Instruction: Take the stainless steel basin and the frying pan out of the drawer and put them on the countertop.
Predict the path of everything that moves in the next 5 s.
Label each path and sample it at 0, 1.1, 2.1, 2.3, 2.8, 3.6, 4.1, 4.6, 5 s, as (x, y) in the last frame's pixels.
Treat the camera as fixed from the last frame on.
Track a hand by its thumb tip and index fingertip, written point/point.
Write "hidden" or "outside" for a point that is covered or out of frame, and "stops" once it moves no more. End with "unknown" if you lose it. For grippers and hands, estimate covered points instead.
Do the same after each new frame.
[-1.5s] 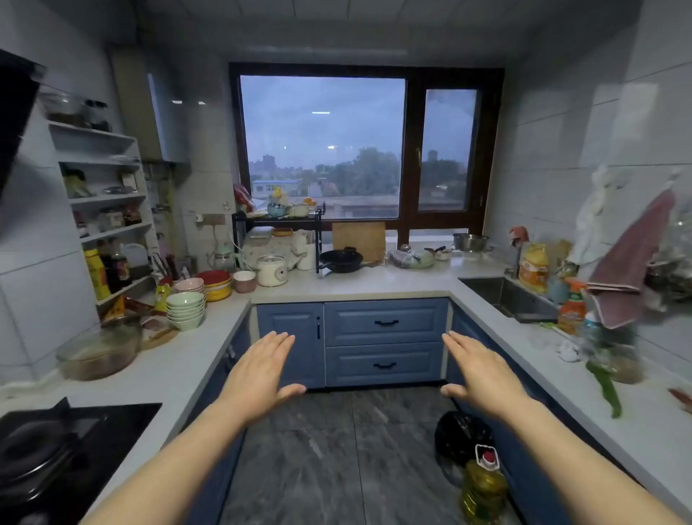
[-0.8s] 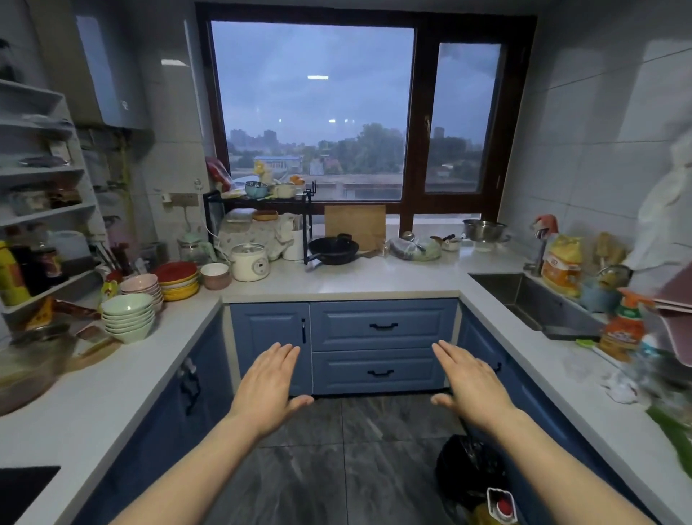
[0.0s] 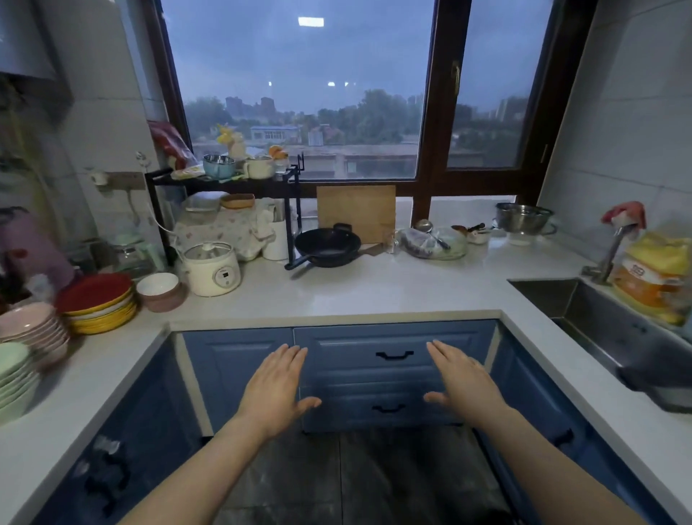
blue drawer with black handle: (395, 355) (395, 355) (397, 368) (401, 382) (493, 406) stops
left hand: (325, 391)/(305, 337) (357, 334)/(339, 328) (363, 342)/(346, 327) (366, 345)/(347, 331) (368, 379)/(346, 366) (381, 383)/(363, 362) (421, 357)/(403, 342) (422, 369)/(405, 347) (422, 380)/(411, 350)
right hand: (422, 392)/(429, 337) (400, 352)/(400, 336) (397, 383)/(397, 364) (404, 398)/(401, 373) (427, 386)/(437, 376) (443, 377)/(447, 364) (482, 370)/(482, 342) (486, 384)/(468, 351) (480, 387)/(471, 353)

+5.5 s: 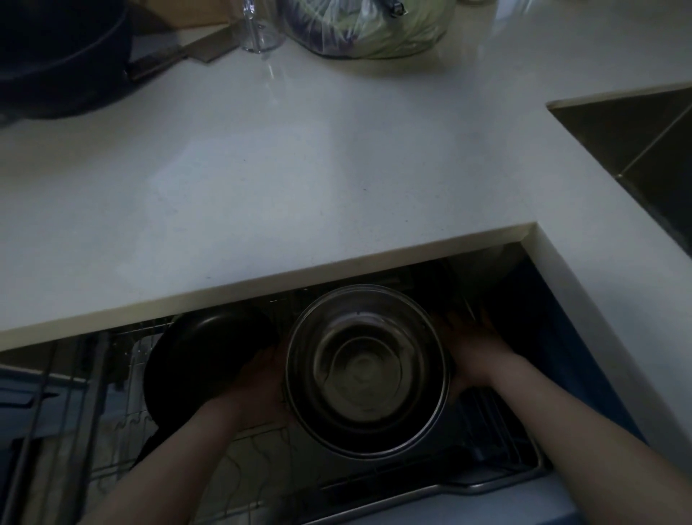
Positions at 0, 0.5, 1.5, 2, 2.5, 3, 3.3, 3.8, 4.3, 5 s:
stainless steel basin with two black handles: (367, 371) (342, 398) (254, 478) (446, 152) (445, 129) (442, 123) (441, 112) stops
left hand: (306, 420)/(298, 326) (249, 473)/(267, 348) outside/(86, 370) (320, 194)/(342, 74) (359, 146)/(364, 62) (351, 143)/(349, 60) (328, 166)/(309, 78) outside/(95, 387) (153, 459)/(112, 388) (181, 446)/(137, 375)
right hand: (444, 397)/(428, 306) (446, 433)/(419, 310) outside/(418, 326) (599, 187)/(578, 45) (556, 152)/(540, 57) (552, 146)/(538, 50) (583, 147)/(579, 55) (356, 502)/(341, 339) (284, 408)/(279, 322) (260, 402)/(255, 319)

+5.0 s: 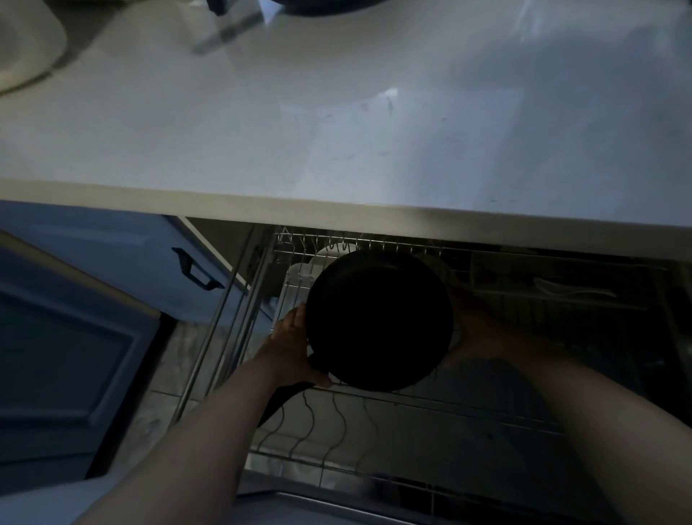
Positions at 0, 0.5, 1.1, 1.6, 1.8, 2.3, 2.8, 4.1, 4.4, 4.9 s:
small black frying pan: (378, 319) (382, 323) (420, 343) (500, 376) (522, 432) (541, 255) (433, 77) (438, 69) stops
left hand: (332, 383)/(303, 295) (337, 382)/(315, 301) (354, 396)/(353, 300) (379, 410)/(399, 298) (361, 444)/(397, 313) (249, 360)/(330, 103) (312, 142)/(332, 29) (393, 338)/(406, 141) outside outside
right hand: (430, 374)/(428, 281) (434, 377)/(435, 283) (488, 415)/(478, 320) outside/(602, 351) outside/(669, 419) unknown

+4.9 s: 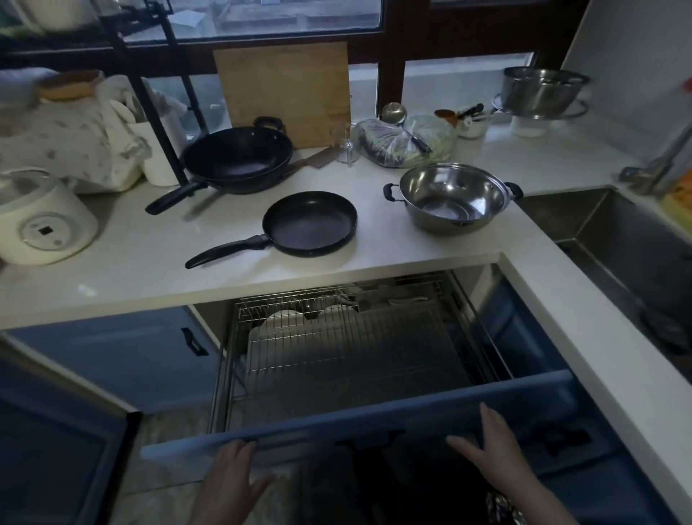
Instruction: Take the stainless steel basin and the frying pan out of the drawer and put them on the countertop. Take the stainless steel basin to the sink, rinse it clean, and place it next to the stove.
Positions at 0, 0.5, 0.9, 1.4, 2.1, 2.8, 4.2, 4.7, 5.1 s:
blue drawer with black handle: (370, 431) (364, 395) (356, 346) (347, 307) (349, 300) (349, 300) hidden hidden hidden
stainless steel basin with two black handles: (453, 196) (453, 196) (453, 196) (453, 196) (453, 196) (453, 196) (452, 203) (450, 203) (484, 198)
left hand: (277, 489)/(257, 453) (286, 408)/(259, 381) (286, 352)/(263, 334) (286, 313)/(259, 293) (291, 328)/(265, 303) (342, 238)/(320, 198) (418, 202)/(400, 164) (415, 191)/(404, 165) (441, 184)/(456, 149)
right hand: (443, 435)/(481, 404) (425, 386)/(464, 363) (413, 331)/(443, 312) (398, 298)/(420, 282) (401, 304)/(429, 274) (437, 238)/(470, 195) (500, 200)/(501, 170) (501, 212)/(494, 165) (533, 212)/(539, 168)

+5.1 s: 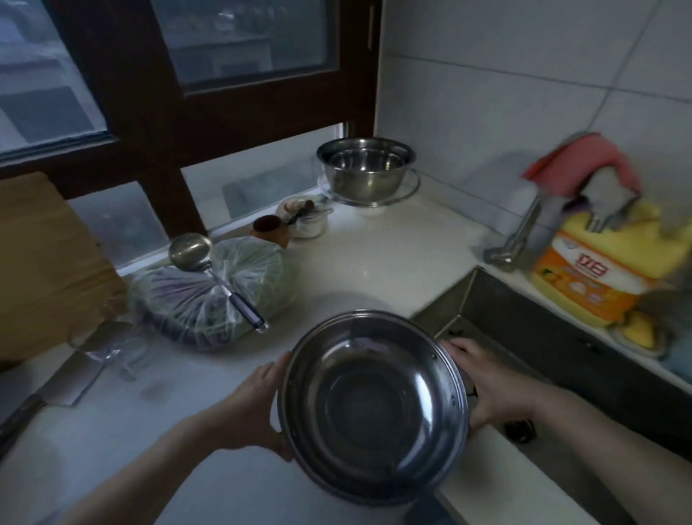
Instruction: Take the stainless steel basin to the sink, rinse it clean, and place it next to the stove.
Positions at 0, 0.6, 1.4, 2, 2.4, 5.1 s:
stainless steel basin with two black handles: (374, 406) (543, 357) (505, 394) (501, 392) (498, 396) (507, 352)
left hand: (304, 459)/(302, 346) (470, 356)/(489, 283) (454, 389)/(469, 342) (504, 295)/(496, 276) (506, 254)/(497, 251) unknown
right hand: (459, 439)/(429, 339) (618, 425)/(615, 339) (549, 436)/(566, 388) (546, 428)/(564, 387) (542, 442)/(563, 392) (562, 416)/(585, 353)

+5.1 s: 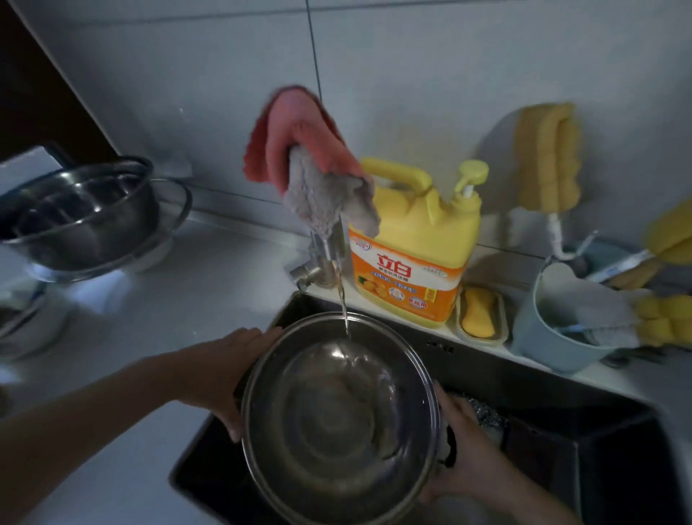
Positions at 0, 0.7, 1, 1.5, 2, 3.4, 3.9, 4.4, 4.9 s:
stainless steel basin with two black handles: (341, 422) (364, 421) (323, 396) (420, 390) (607, 302) (323, 405) (321, 385) (393, 466) (288, 387)
right hand: (418, 504)/(431, 377) (476, 487)/(441, 344) (408, 507)/(430, 347) (525, 471)/(574, 350) unknown

